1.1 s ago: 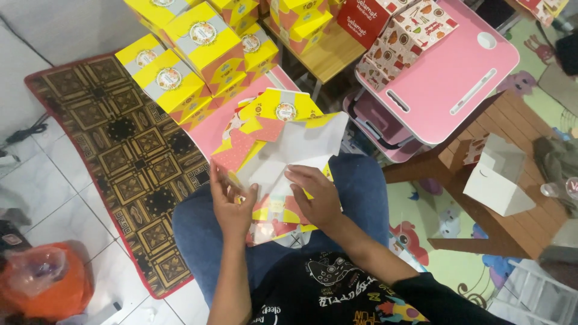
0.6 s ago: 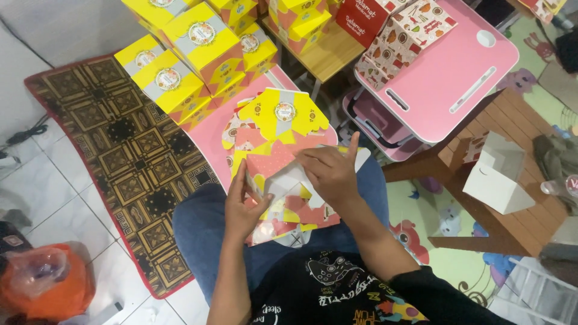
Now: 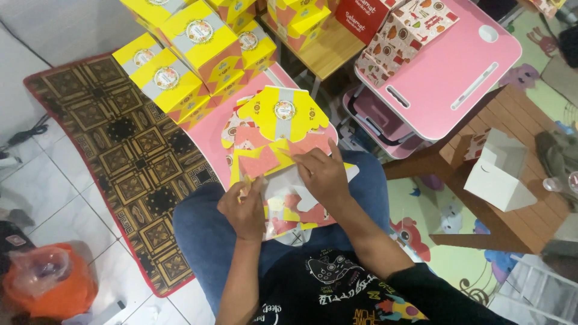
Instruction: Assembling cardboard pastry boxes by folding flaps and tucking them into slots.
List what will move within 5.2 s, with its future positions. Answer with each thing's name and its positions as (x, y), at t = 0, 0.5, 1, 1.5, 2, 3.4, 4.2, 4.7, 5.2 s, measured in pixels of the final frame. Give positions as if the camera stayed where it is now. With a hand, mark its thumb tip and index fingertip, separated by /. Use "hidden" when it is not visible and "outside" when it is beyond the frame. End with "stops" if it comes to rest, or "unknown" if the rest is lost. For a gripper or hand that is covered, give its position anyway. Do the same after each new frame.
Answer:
yellow and pink cardboard pastry box: (287, 172) (281, 174) (279, 174) (276, 177) (273, 176) (269, 181) (283, 183) stops
left hand: (255, 181)/(264, 179) (271, 184)/(262, 177) (268, 180)/(273, 180) (274, 181)/(281, 174) (281, 185)/(285, 179) (265, 182)/(274, 191) (279, 185)/(286, 176) (279, 187)/(284, 177) (278, 186)/(280, 174)
right hand: (297, 159)/(294, 158) (289, 173)/(285, 169) (289, 184)/(284, 178) (291, 183)/(287, 179) (287, 185)/(289, 182) (297, 179)/(291, 165) (288, 161)/(286, 156) (290, 166)/(285, 161) (288, 176)/(278, 172)

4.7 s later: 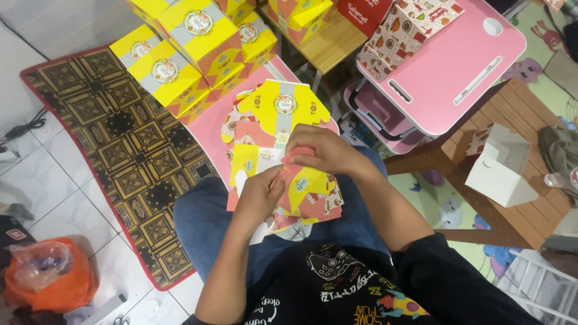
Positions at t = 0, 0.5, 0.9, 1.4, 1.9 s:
yellow and pink cardboard pastry box: (284, 179) (284, 180) (267, 185) (278, 170) (273, 174)
left hand: (280, 182)/(286, 172) (279, 180)/(282, 169) (283, 199)/(284, 171) (274, 204)/(286, 193) (247, 197)/(236, 191)
right hand: (292, 161)/(286, 155) (290, 170)/(280, 167) (293, 190)/(289, 188) (288, 204)/(285, 200) (312, 163)/(314, 150)

